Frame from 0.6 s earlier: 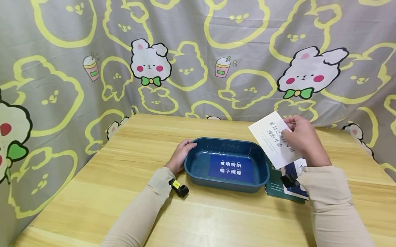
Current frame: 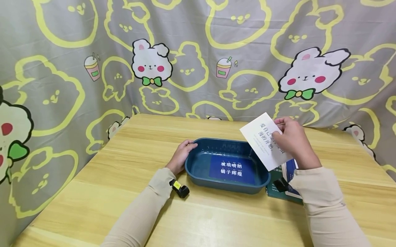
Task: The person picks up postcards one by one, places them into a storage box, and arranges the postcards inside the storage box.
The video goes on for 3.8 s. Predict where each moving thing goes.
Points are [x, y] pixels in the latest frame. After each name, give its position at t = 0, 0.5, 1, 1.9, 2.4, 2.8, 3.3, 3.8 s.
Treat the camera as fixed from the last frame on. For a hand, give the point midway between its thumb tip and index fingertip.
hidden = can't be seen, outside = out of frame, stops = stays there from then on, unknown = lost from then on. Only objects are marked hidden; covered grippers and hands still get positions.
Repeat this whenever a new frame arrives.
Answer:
white postcard with gray text: [267, 141] [260, 143] [251, 146] [236, 154] [234, 161] [233, 163] [233, 169] [233, 169]
right hand: [277, 128] [269, 130] [259, 132] [240, 141] [236, 152] [237, 156] [236, 151] [254, 139]

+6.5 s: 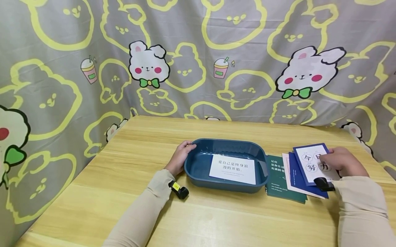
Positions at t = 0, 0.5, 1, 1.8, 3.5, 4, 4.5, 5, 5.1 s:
blue-bordered postcard with four large characters: hidden hidden [314, 156] [312, 150] [299, 138] [297, 136] [292, 135] [290, 132] [289, 132]

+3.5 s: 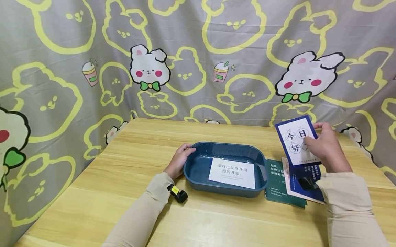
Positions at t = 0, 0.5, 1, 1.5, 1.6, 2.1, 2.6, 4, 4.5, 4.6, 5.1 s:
blue-bordered postcard with four large characters: [299, 141] [296, 140] [292, 138] [289, 136] [288, 135] [284, 135] [273, 136] [252, 146] [244, 151] [243, 152] [236, 159]
right hand: [313, 132] [310, 129] [304, 127] [300, 125] [300, 124] [294, 124] [282, 124] [258, 133] [251, 139] [249, 140] [240, 148]

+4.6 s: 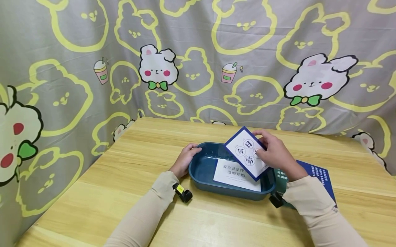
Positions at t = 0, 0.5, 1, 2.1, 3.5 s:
blue-bordered postcard with four large characters: [250, 154] [242, 161] [241, 170] [238, 174] [239, 175]
right hand: [256, 142] [247, 149] [241, 159] [241, 167] [315, 172]

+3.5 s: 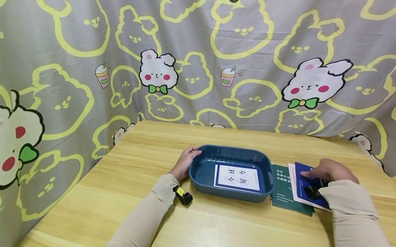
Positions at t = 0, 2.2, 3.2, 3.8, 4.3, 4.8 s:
dark blue postcard with small white text: [314, 185] [313, 169] [311, 164] [312, 159] [311, 156] [309, 152]
right hand: [314, 174] [328, 157] [329, 152] [330, 146] [330, 142] [329, 136]

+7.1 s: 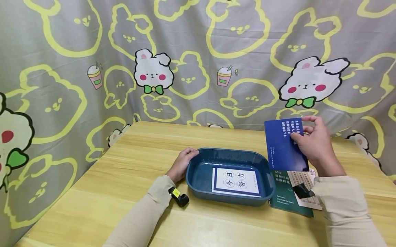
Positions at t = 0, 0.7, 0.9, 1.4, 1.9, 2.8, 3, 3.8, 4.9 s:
dark blue postcard with small white text: [286, 144] [272, 148] [267, 150] [260, 152] [256, 156] [240, 168] [239, 171] [238, 175] [236, 180]
right hand: [299, 126] [282, 129] [277, 131] [268, 134] [260, 138] [240, 153] [237, 156] [237, 169] [239, 183]

